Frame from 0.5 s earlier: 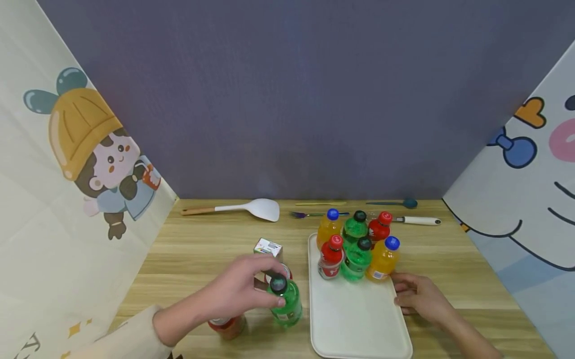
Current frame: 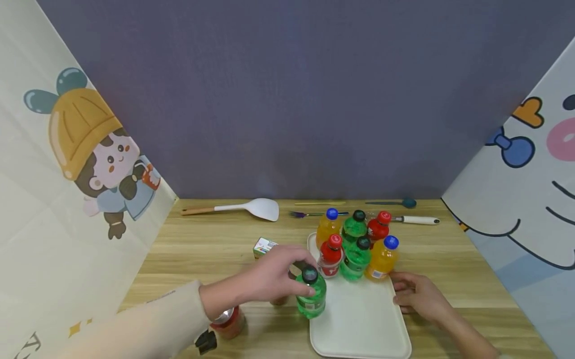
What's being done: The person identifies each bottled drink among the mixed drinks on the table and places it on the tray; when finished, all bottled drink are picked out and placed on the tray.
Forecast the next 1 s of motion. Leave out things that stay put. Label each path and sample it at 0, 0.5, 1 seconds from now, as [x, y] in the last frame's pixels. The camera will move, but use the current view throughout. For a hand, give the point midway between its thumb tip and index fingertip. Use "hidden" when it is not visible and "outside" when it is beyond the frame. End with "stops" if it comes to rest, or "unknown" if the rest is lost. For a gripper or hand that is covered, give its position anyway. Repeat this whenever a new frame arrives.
green soda bottle with black cap: [311, 293] [338, 297] [345, 299]
left hand: [319, 287] [350, 292] [358, 294]

